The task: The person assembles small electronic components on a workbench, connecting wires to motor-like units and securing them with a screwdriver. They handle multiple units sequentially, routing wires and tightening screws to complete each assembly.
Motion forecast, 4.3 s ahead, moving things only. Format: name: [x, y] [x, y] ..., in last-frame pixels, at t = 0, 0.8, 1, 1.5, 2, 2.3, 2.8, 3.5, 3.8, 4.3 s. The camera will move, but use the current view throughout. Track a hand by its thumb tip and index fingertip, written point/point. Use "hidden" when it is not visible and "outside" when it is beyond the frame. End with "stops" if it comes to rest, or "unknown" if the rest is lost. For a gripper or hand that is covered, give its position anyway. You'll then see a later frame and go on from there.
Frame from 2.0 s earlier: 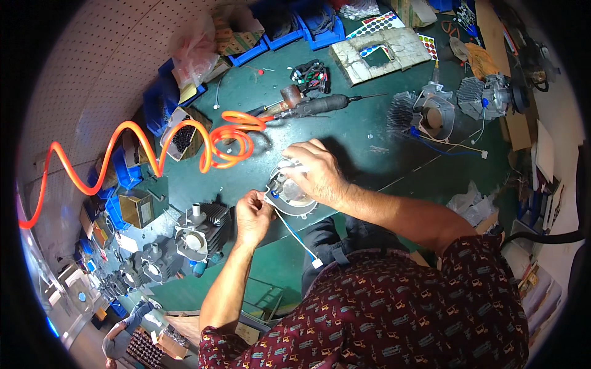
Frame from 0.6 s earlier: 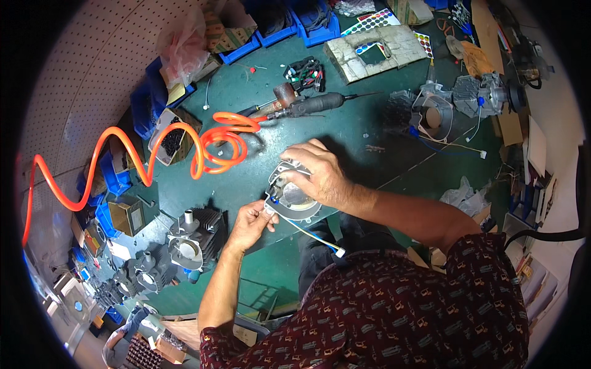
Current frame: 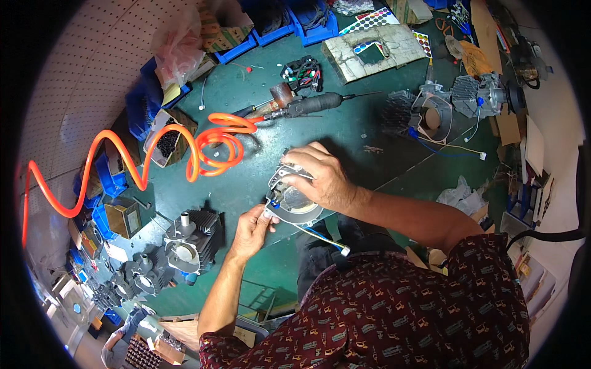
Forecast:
finned metal motor housing: [295, 197] [297, 196] [298, 196] [298, 196] [302, 190] [299, 187] [303, 182] stops
wire lead with blue plug and white connector: [307, 230] [293, 237] [308, 235] [290, 219] [294, 229] [313, 228] stops
wire lead with blue plug and white connector: hidden hidden hidden hidden hidden hidden [183, 277] [203, 268] [200, 273] [194, 263]
left hand: [270, 212]/[275, 217] [262, 208]/[271, 214] [270, 212]/[278, 216] [272, 213]/[269, 217] [270, 198]/[278, 207] [276, 202]/[286, 203] [202, 274]/[192, 271] [202, 264]/[202, 258] [193, 268]/[199, 259] [196, 264]/[193, 257]
right hand: [288, 179]/[287, 160] [289, 180]/[288, 162] [290, 178]/[290, 160] [290, 178]/[289, 159] [297, 170]/[296, 150] [296, 162]/[292, 141] [306, 193]/[297, 180] [206, 280]/[209, 280] [201, 278]/[202, 280] [202, 277]/[206, 271]

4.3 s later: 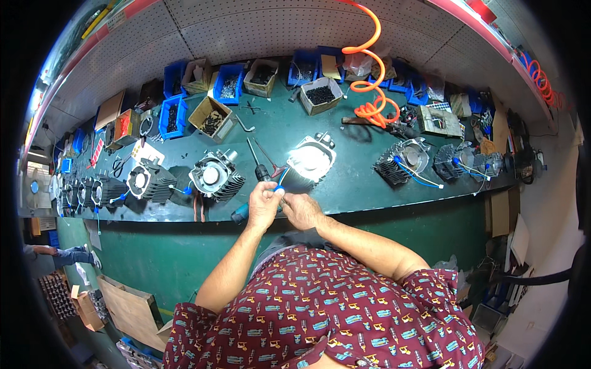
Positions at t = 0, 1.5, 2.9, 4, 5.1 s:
finned metal motor housing: [311, 161] [302, 167] stops
wire lead with blue plug and white connector: [279, 190] [276, 200] [275, 182] [274, 202] [266, 206]
left hand: [280, 192]/[277, 187] [279, 174]/[278, 171] [278, 180]/[277, 173] stops
right hand: [282, 205]/[285, 204] [303, 148]/[309, 136] stops

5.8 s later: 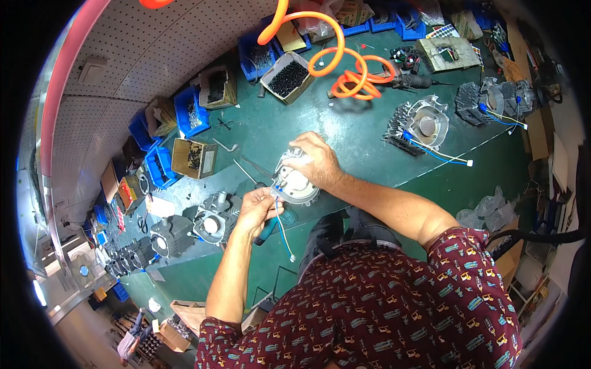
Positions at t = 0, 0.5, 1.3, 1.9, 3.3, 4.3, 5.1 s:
wire lead with blue plug and white connector: [282, 226] [279, 229] [287, 219] [288, 210] [287, 230] [292, 206] [283, 231]
left hand: [274, 194]/[279, 194] [274, 195]/[279, 194] [278, 199]/[279, 203] stops

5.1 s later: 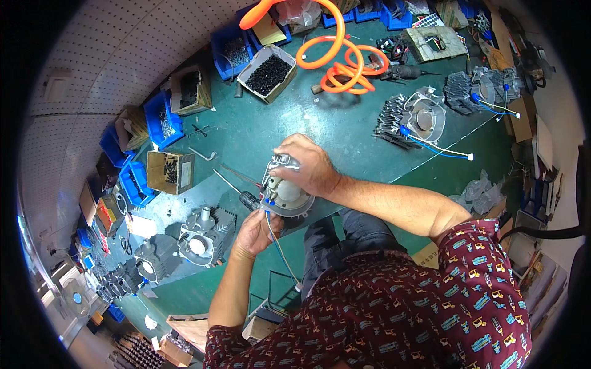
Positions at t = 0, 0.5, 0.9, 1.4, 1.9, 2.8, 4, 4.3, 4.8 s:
wire lead with blue plug and white connector: [277, 244] [268, 203] [278, 221] [288, 241] [269, 203] [288, 244] [274, 244] [286, 246] [287, 247]
left hand: [261, 205]/[271, 216] [271, 213]/[265, 213] [266, 208]/[271, 217] [262, 210]/[272, 215] [272, 214]/[267, 215] [262, 206]/[272, 209] [264, 205]/[268, 216] [263, 202]/[272, 208] [275, 222]/[281, 223]
right hand: [277, 173]/[279, 153] [276, 173]/[278, 152] [276, 173]/[277, 152] [276, 175]/[277, 154] [275, 175]/[277, 154] [275, 174]/[275, 153] [277, 173]/[276, 152] [277, 171]/[277, 150] [281, 161]/[281, 140]

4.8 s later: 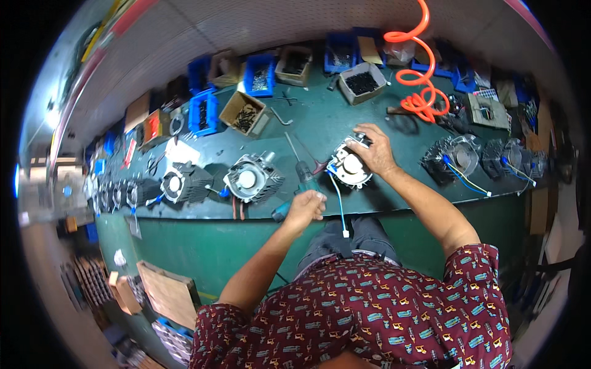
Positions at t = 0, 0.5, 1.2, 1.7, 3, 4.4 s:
wire lead with blue plug and white connector: [224, 194] [224, 194] [239, 197] [234, 214] [233, 202] [228, 215]
left hand: [319, 195]/[323, 200] [242, 218]/[246, 218] [246, 196]/[246, 188] [237, 195]/[245, 193] [242, 182]/[248, 178] [238, 192]/[239, 186]
right hand: [350, 145]/[355, 131] [348, 153]/[345, 136] [248, 224]/[252, 217] [239, 220]/[243, 224] [263, 154]/[274, 134] [250, 162]/[259, 156]

